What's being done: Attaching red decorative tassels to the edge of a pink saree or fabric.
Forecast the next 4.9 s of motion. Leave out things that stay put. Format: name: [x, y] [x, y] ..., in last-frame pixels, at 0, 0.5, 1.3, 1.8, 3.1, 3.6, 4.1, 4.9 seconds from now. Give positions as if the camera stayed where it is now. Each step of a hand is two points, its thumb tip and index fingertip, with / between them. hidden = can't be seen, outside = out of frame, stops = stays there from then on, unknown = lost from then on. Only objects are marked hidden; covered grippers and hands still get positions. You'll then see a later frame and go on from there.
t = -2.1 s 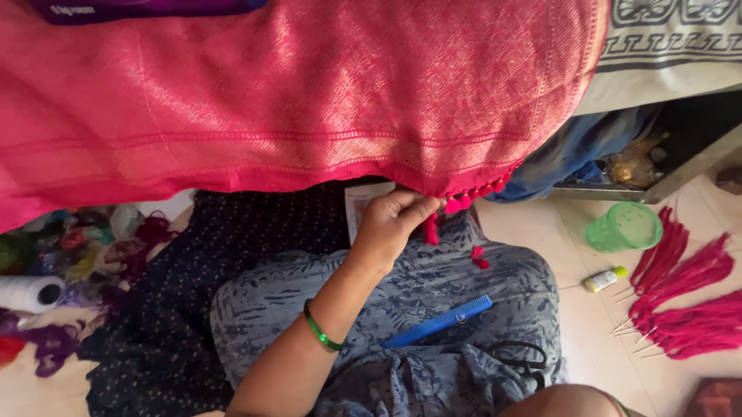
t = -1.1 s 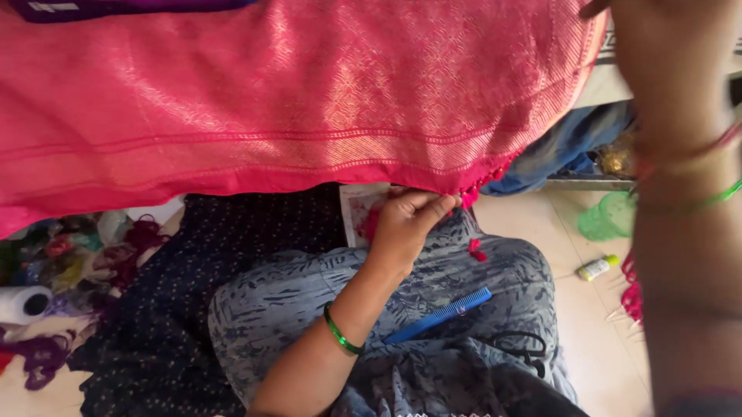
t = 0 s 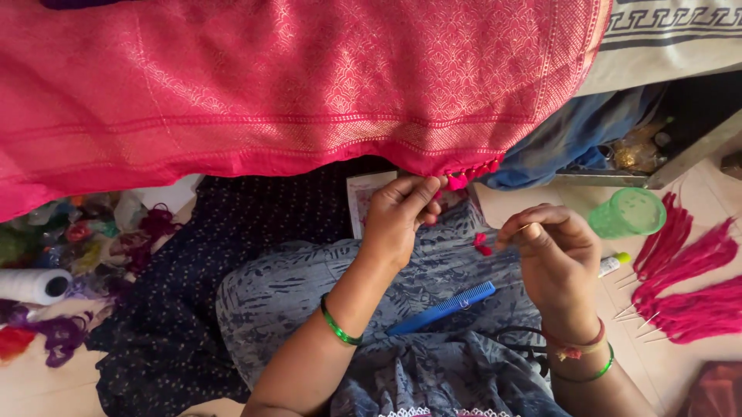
short red tassel thread bundle on a needle: [437, 195] [451, 203] [429, 201] [433, 202] [443, 204] [426, 189] [430, 191] [436, 194]
thin gold thread: [475, 214] [461, 226] [488, 207] [496, 211] [445, 224] hidden hidden [428, 214]
left hand: [433, 183]/[442, 185] [446, 187]/[456, 187] [412, 168]/[418, 163] [423, 172]/[432, 172] [441, 185]/[449, 189] [421, 174]/[429, 179] [432, 189]/[442, 189] [431, 178]/[440, 183]
right hand: [532, 229]/[526, 224] [466, 222]/[459, 227] [562, 215]/[554, 216] [617, 221]/[608, 229] [446, 242]/[452, 215] [710, 266]/[688, 260] [439, 241]/[423, 202] [447, 251]/[446, 201]

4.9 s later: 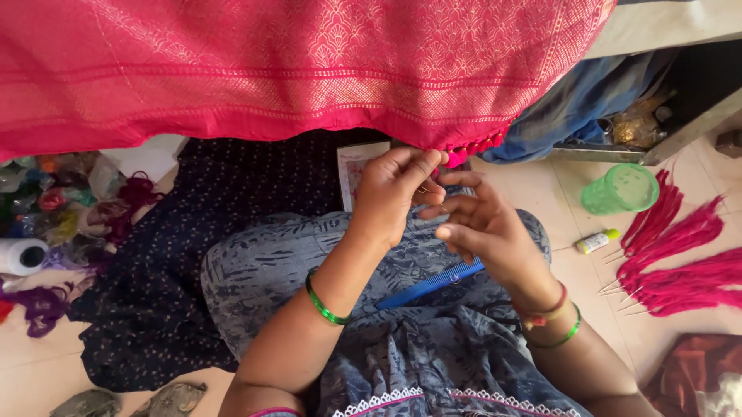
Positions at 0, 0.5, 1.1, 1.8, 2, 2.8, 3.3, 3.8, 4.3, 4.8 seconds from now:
short red tassel thread bundle on a needle: [436, 171] [426, 170] [425, 172] [416, 196] [415, 208] [401, 174] [418, 184] [407, 166] [415, 192] [422, 191]
thin gold thread: [427, 192] [431, 199] [440, 206] [452, 170] [438, 166] hidden hidden hidden [433, 181] [437, 169]
left hand: [431, 154]/[440, 160] [419, 148]/[430, 152] [417, 151]/[428, 154] [431, 167]/[437, 173] [435, 176]/[435, 182] [423, 161]/[419, 157] [423, 165]/[418, 159] [421, 159]/[417, 158] [422, 169]/[421, 162] [416, 161]/[418, 153]
right hand: [445, 231]/[446, 179] [452, 235]/[459, 184] [455, 242]/[462, 188] [479, 176]/[469, 167] [464, 158]/[437, 143] [434, 145]/[422, 133] [472, 190]/[444, 179] [431, 157]/[426, 144] [468, 193]/[446, 183] [421, 156]/[416, 142]

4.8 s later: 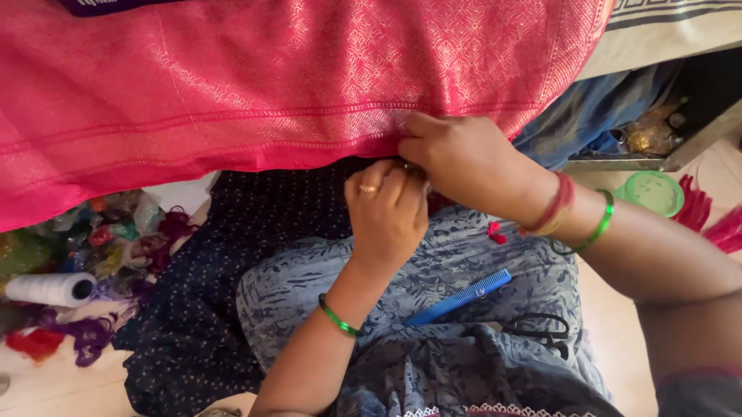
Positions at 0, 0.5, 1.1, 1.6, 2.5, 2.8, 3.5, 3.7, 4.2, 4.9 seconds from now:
short red tassel thread bundle on a needle: [428, 207] [435, 206] [443, 196] [443, 193] [437, 205] [438, 197] [440, 180] [447, 210] [432, 196] [434, 204]
thin gold thread: [441, 185] [445, 174] [431, 171] hidden hidden hidden [452, 173] hidden hidden hidden
left hand: [420, 179]/[420, 171] [442, 181]/[435, 175] [436, 182]/[425, 181] [440, 183]/[434, 183] [434, 184]/[432, 182] [442, 186]/[441, 186] [453, 197]/[450, 185] [424, 173]/[442, 155] [426, 171]/[418, 176] [442, 195]/[438, 190]
right hand: [424, 174]/[418, 161] [457, 170]/[455, 171] [442, 170]/[442, 174] [441, 171]/[445, 172] [449, 190]/[436, 174] [458, 185]/[458, 173] [461, 185]/[462, 180] [451, 192]/[453, 184] [477, 191]/[449, 183] [451, 183]/[447, 173]

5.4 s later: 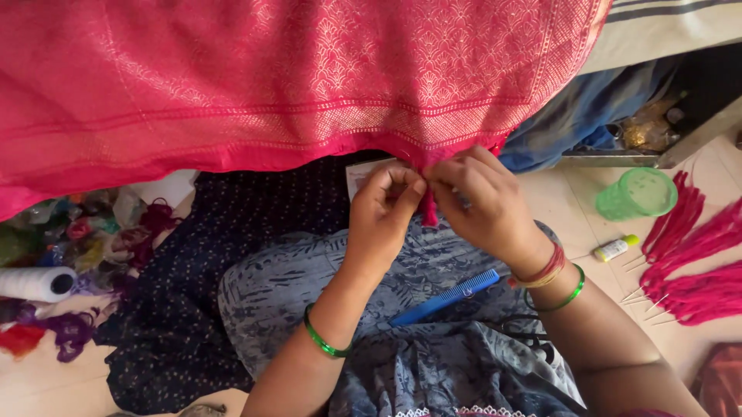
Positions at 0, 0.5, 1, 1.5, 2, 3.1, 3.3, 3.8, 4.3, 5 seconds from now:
black-handled scissors: [519, 332] [519, 332] [519, 332] [519, 332] hidden [517, 242] [502, 223] [558, 207] [496, 173] [499, 238]
short red tassel thread bundle on a needle: [429, 208] [434, 213] [398, 195] [434, 204] [438, 176] [426, 195] [423, 195] [421, 178] [422, 192] [397, 238]
thin gold thread: hidden hidden [445, 181] [452, 182] hidden [422, 162] [419, 164] hidden hidden hidden
left hand: [421, 183]/[420, 186] [430, 181]/[424, 178] [431, 187]/[425, 185] [428, 169]/[417, 174] [441, 191]/[437, 189] [410, 170]/[410, 168] [409, 171]/[408, 170] [426, 151]/[427, 148] [423, 171]/[433, 171] [395, 229]/[402, 234]
right hand: [436, 179]/[434, 159] [443, 180]/[441, 167] [473, 161]/[481, 151] [478, 179]/[484, 178] [453, 228]/[449, 221] [541, 304]/[550, 295] [531, 283]/[538, 277] [573, 267]/[597, 239] [521, 235]/[536, 180] [545, 284]/[555, 254]

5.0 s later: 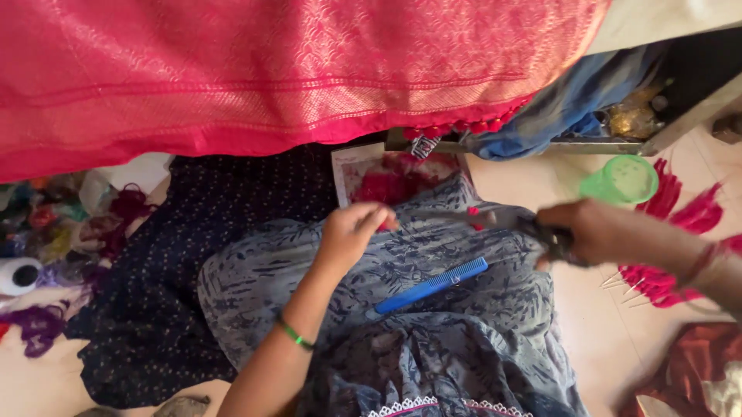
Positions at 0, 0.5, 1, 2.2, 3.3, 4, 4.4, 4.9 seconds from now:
pink saree with gold pattern: [313, 63] [313, 63] [313, 63] [320, 59] [310, 60] [308, 58] [308, 60] [298, 66]
black-handled scissors: [489, 220] [463, 302] stops
short red tassel thread bundle on a needle: [384, 221] [360, 261] hidden [480, 199] [412, 198] [416, 199] [421, 185] [435, 176]
left hand: [382, 212]/[390, 217] [346, 264]/[358, 265] [366, 189]/[357, 180] [418, 144]/[403, 137] [409, 168]/[416, 176] [417, 163]/[423, 183] [425, 158]/[435, 170] [422, 153]/[439, 157]
right hand: [533, 266]/[543, 236] [409, 240]/[395, 231] [442, 158]/[435, 149] [498, 157]/[495, 150] [428, 174]/[421, 175] [447, 181]/[456, 177] [451, 148]/[454, 141] [477, 123]/[488, 125]

